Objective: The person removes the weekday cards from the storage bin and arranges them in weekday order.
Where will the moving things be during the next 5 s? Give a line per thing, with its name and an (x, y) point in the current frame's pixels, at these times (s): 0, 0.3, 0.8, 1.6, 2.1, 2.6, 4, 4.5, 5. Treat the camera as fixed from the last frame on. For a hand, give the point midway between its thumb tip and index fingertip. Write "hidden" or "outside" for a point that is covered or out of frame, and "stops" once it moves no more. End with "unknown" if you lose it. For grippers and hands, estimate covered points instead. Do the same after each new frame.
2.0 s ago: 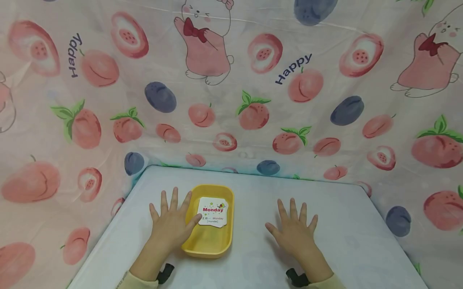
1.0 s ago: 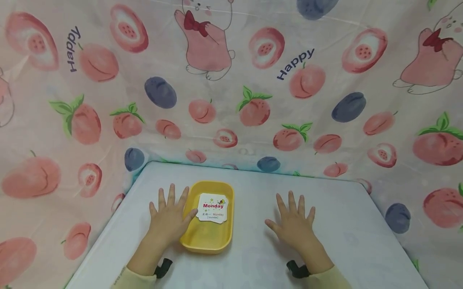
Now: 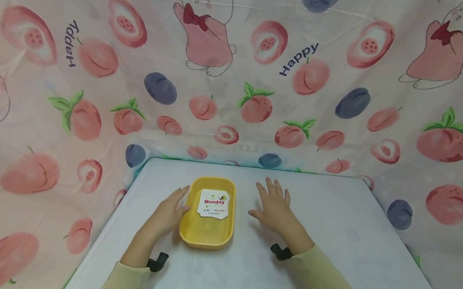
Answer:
left hand: (191, 195) (190, 196) (189, 199) (189, 204) stops
right hand: (254, 197) (247, 195) (234, 192) (215, 195) (207, 196) (205, 199) (207, 201) stops

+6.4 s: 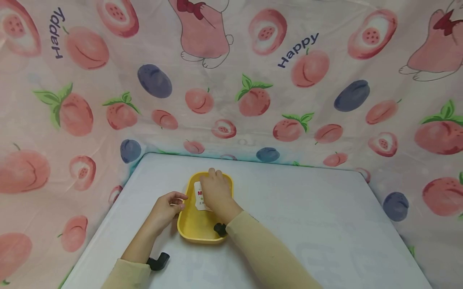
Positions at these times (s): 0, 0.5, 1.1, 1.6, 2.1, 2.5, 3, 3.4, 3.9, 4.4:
white Monday card: (207, 197) (209, 196) (214, 191) (228, 179) (244, 176) (255, 182) (251, 191) (249, 192) stops
right hand: (205, 186) (209, 185) (219, 178) (234, 166) (251, 163) (261, 170) (257, 179) (254, 181) stops

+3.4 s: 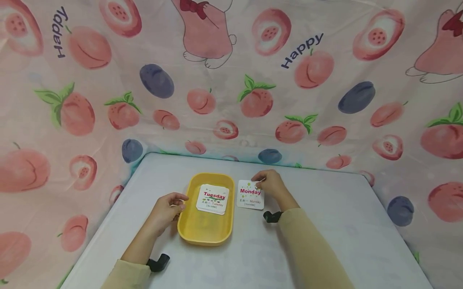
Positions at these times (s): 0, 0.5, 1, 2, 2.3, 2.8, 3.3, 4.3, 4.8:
right hand: (256, 183) (255, 185) (255, 184) (260, 176) (258, 174) (248, 174) (234, 176) (208, 181) (203, 187)

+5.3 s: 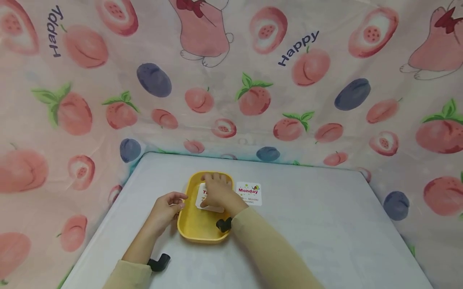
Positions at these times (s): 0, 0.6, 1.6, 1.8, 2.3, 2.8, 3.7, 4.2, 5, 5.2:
right hand: (203, 191) (208, 194) (206, 194) (205, 195) (205, 193) (205, 195) (204, 188) (204, 184) (212, 183) (213, 181)

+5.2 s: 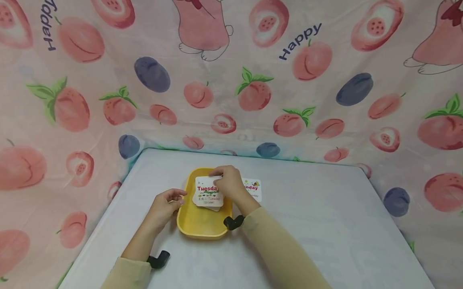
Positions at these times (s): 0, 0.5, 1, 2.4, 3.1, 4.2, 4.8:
white Tuesday card: (209, 191) (218, 185) (233, 182) (270, 188) (280, 191) (276, 192) (276, 192)
right hand: (213, 178) (224, 172) (239, 168) (276, 175) (284, 179) (280, 181) (280, 182)

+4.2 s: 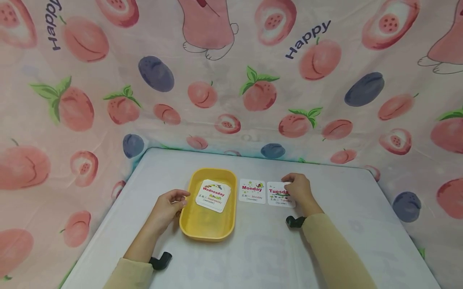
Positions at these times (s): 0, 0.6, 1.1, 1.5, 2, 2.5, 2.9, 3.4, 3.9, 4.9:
right hand: (285, 183) (285, 184) (286, 182) (282, 179) (271, 174) (261, 172) (251, 173) (238, 172) (221, 173) (204, 183)

